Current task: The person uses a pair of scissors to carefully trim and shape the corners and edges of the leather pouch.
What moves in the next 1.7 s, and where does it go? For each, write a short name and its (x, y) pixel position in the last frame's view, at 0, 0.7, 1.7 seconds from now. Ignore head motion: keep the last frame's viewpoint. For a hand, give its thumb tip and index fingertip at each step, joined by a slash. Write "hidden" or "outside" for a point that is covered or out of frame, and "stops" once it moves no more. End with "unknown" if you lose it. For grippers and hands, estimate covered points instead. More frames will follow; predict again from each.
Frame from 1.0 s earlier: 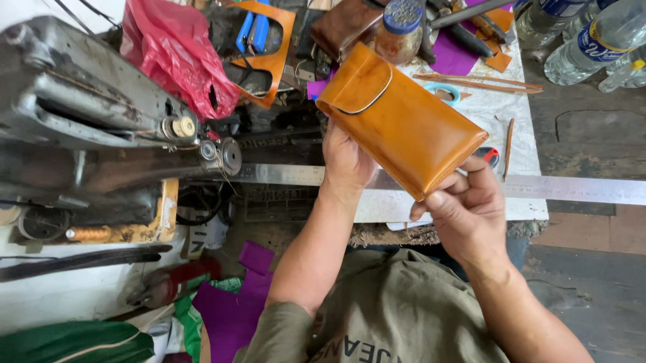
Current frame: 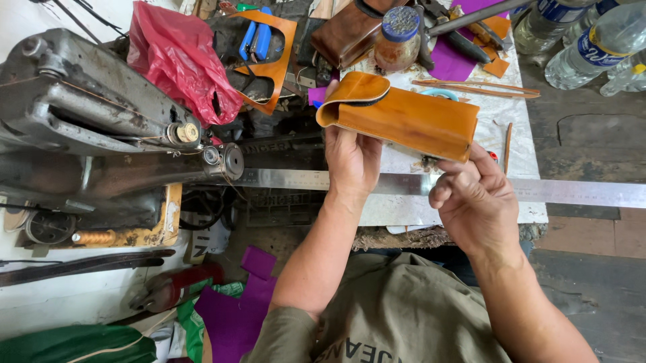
tan leather pouch: (398, 117) (463, 151) (366, 290)
left hand: (350, 112)/(334, 90) (403, 153)/(395, 130) (370, 237)/(396, 199)
right hand: (460, 185)/(462, 147) (572, 156)/(535, 139) (438, 212)/(424, 196)

